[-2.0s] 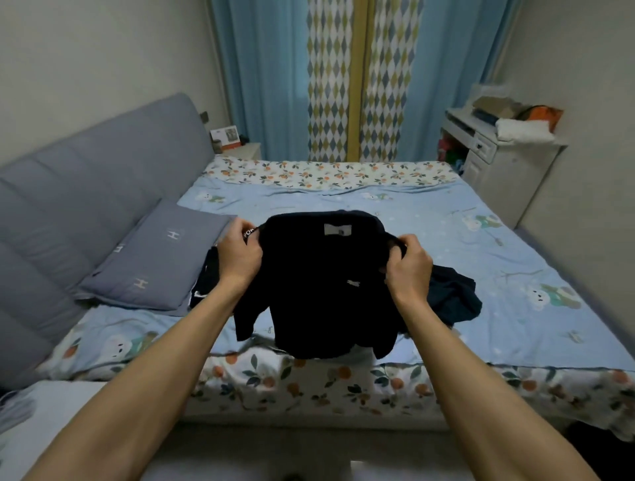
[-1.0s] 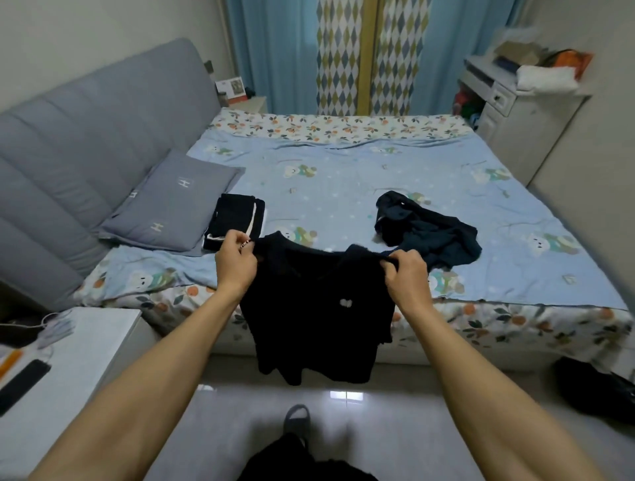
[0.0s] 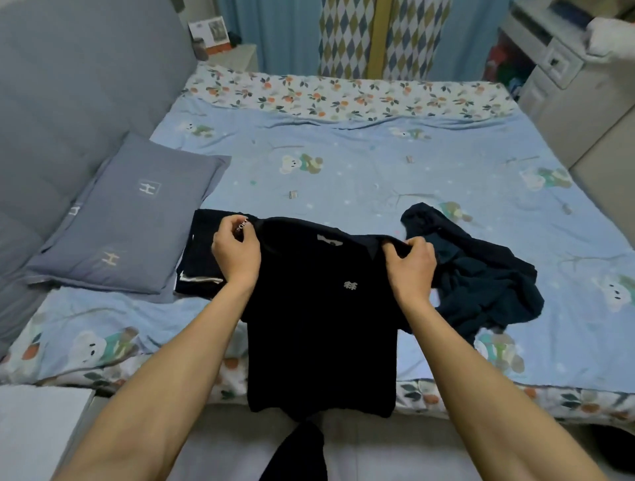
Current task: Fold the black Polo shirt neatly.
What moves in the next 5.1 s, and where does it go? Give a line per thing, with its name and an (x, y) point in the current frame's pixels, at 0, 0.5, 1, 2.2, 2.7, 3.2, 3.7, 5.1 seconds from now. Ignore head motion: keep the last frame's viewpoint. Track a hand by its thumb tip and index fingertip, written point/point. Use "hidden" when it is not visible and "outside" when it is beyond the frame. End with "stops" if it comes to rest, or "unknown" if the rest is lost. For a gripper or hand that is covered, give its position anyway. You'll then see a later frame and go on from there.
black polo shirt: (322, 317) (327, 238) (333, 246) (364, 244) (385, 244) (385, 244) (371, 258) (355, 266)
heap of dark teal and black clothes: (476, 273) (476, 273) (476, 273) (469, 275) (486, 285) (496, 284) stops
left hand: (244, 230)/(247, 225) (281, 204)/(283, 203) (303, 221)/(302, 220) (382, 245)/(387, 240) (450, 246)/(454, 234) (414, 242)/(417, 242) (378, 250)/(379, 245) (362, 262)/(360, 265)
right hand: (389, 245)/(401, 252) (366, 210)/(375, 219) (358, 231)/(359, 230) (401, 255)/(400, 246) (461, 265)/(458, 246) (435, 253)/(434, 248) (393, 258)/(396, 263) (389, 287)/(387, 278)

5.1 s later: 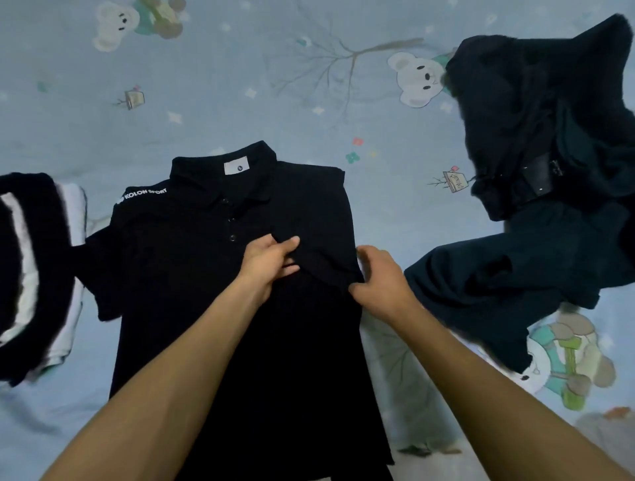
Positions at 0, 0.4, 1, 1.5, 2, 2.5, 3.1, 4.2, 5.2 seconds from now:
black polo shirt: (248, 312) (233, 326) (235, 347) (239, 370) (268, 423) (310, 468) outside outside (139, 360)
left hand: (297, 235)/(294, 243) (286, 262)/(273, 270) (319, 283)/(311, 283) (330, 346)/(324, 339) (332, 416)/(325, 387) (344, 451)/(332, 414) outside outside (101, 276)/(121, 271)
right hand: (356, 283)/(351, 257) (354, 290)/(354, 294) (352, 306)/(364, 317) (363, 354)/(379, 380) (366, 433)/(363, 434) (407, 463)/(409, 478) outside outside (169, 300)/(170, 305)

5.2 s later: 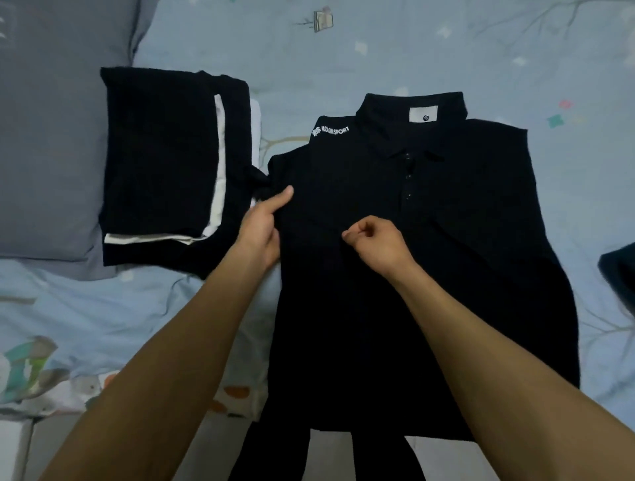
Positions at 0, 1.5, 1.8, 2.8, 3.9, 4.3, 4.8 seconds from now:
black polo shirt: (417, 273) (414, 275) (413, 267) (414, 264) (400, 270) (406, 284) (407, 296)
left hand: (296, 192)/(302, 193) (273, 248)/(283, 224) (278, 253)/(283, 240) (284, 257)/(279, 252) (263, 281)/(259, 282) (275, 321)/(272, 325) (266, 318)/(256, 327)
right hand: (346, 231)/(347, 236) (328, 158)/(335, 163) (308, 147)/(307, 136) (326, 244)/(338, 245) (328, 301)/(328, 302) (324, 322)/(327, 320) (326, 380)/(336, 344)

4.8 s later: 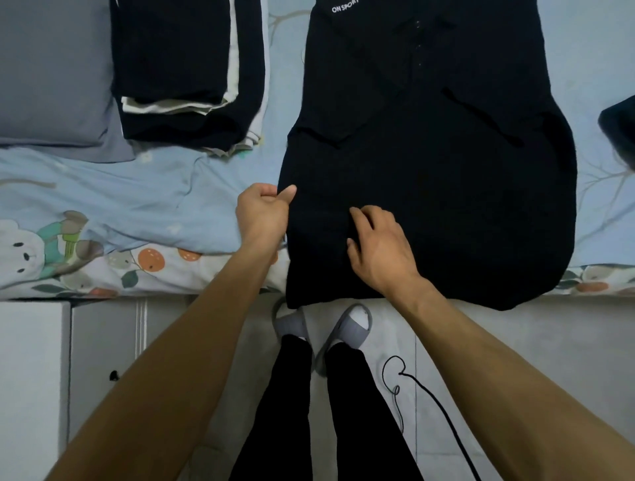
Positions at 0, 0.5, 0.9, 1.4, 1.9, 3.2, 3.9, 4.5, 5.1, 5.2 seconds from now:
black polo shirt: (427, 144) (424, 147) (414, 148) (417, 143) (419, 168) (498, 94) (431, 77) (404, 82) (415, 70) (420, 69)
left hand: (291, 184)/(282, 195) (300, 243)/(283, 255) (297, 283)/(285, 286) (302, 288)/(297, 289) (314, 331)/(315, 324) (308, 202)/(321, 178) (329, 38)/(322, 21) outside (350, 18)/outside (372, 47)/(367, 17)
right hand: (350, 237)/(357, 208) (351, 263)/(361, 222) (353, 281)/(360, 249) (366, 305)/(368, 294) (382, 345)/(382, 330) (459, 206)/(459, 198) (428, 2)/(433, 9) outside (403, 8)/outside (419, 45)/(415, 20)

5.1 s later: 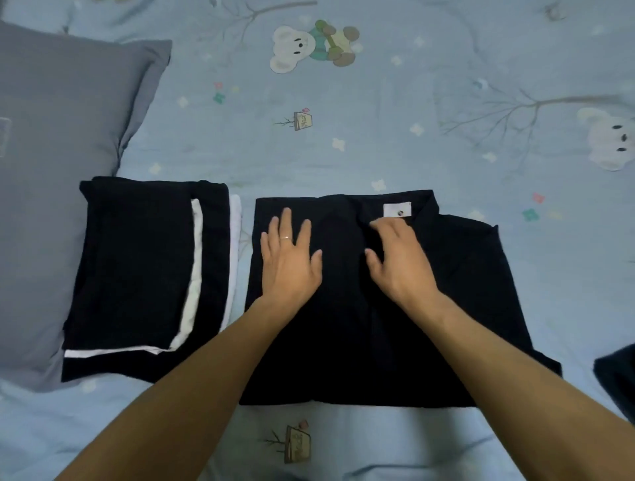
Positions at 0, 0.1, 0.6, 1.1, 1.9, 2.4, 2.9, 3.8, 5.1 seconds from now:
black polo shirt: (382, 303) (386, 302) (385, 309) (397, 312) (411, 302) (410, 296) (422, 311) (402, 301) outside
left hand: (315, 247)/(301, 215) (337, 274)/(334, 243) (360, 294)/(376, 257) (405, 251)/(419, 224) (452, 196)/(451, 185) (478, 287)/(459, 251) (510, 362)/(488, 318) (340, 408)/(337, 349) outside
right hand: (365, 247)/(372, 221) (382, 285)/(378, 259) (478, 294)/(465, 287) (491, 223)/(498, 231) (538, 194)/(526, 203) (539, 310)/(559, 327) (561, 389)/(605, 416) (449, 412)/(452, 359) outside

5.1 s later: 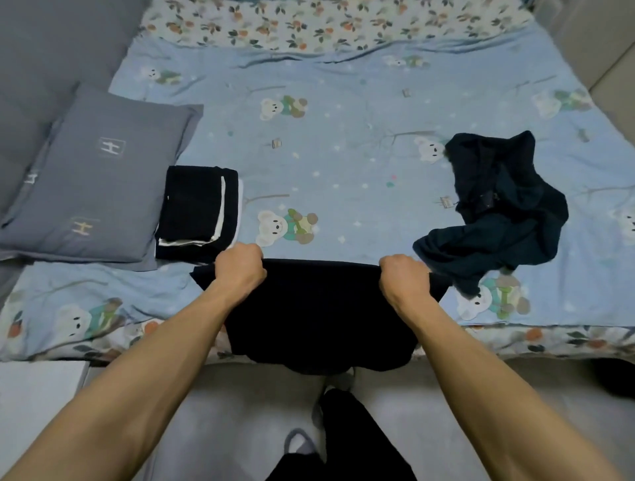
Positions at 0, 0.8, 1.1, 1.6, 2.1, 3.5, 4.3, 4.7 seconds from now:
black polo shirt: (320, 309) (323, 275) (320, 275) (316, 277) (331, 275) (273, 268) (279, 275) (277, 258)
left hand: (252, 267)/(253, 267) (288, 243)/(281, 229) (283, 243)/(275, 228) (342, 251)/(337, 235) (366, 252)/(383, 241) (238, 263)/(252, 255) (239, 297)/(262, 284) (242, 277)/(255, 277)
right hand: (396, 268)/(389, 270) (301, 248)/(304, 233) (292, 248)/(299, 233) (354, 243)/(360, 229) (394, 257)/(397, 258) (239, 281)/(251, 291) (316, 298)/(298, 284) (308, 265)/(308, 272)

